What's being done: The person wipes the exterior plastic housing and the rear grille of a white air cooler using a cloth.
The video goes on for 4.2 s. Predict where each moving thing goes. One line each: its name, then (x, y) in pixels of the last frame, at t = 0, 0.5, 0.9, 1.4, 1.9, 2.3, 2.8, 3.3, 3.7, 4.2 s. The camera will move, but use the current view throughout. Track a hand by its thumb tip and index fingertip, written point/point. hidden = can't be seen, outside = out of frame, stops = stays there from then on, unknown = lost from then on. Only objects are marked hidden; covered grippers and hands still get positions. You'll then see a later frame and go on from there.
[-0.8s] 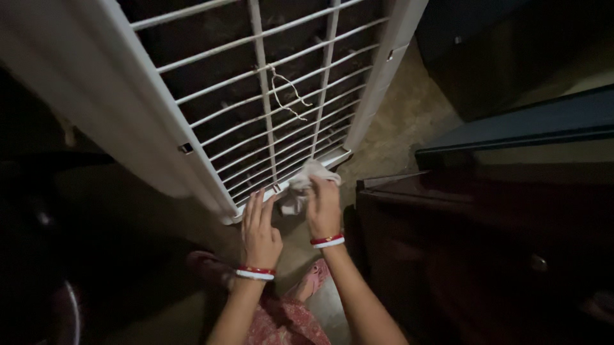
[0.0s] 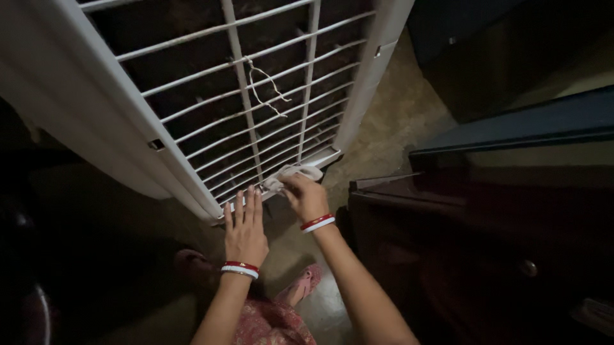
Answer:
white cloth: (290, 176) (329, 166) (322, 169) (320, 170) (330, 165) (326, 167) (287, 185) (269, 202) (248, 212) (272, 201)
left hand: (257, 228)/(255, 191) (262, 223)/(271, 184) (266, 231)/(272, 185) (266, 228)/(271, 182) (266, 227)/(272, 183) (266, 226)/(273, 183) (265, 221)/(268, 185) (244, 253)/(223, 225) (237, 248)/(208, 221) (261, 238)/(253, 209)
right hand: (288, 189)/(283, 178) (320, 192)/(310, 168) (325, 182)/(321, 163) (313, 192)/(311, 164) (328, 185)/(328, 156) (323, 177)/(324, 154) (286, 205)/(285, 177) (262, 225)/(256, 198) (244, 235)/(234, 205) (282, 207)/(276, 183)

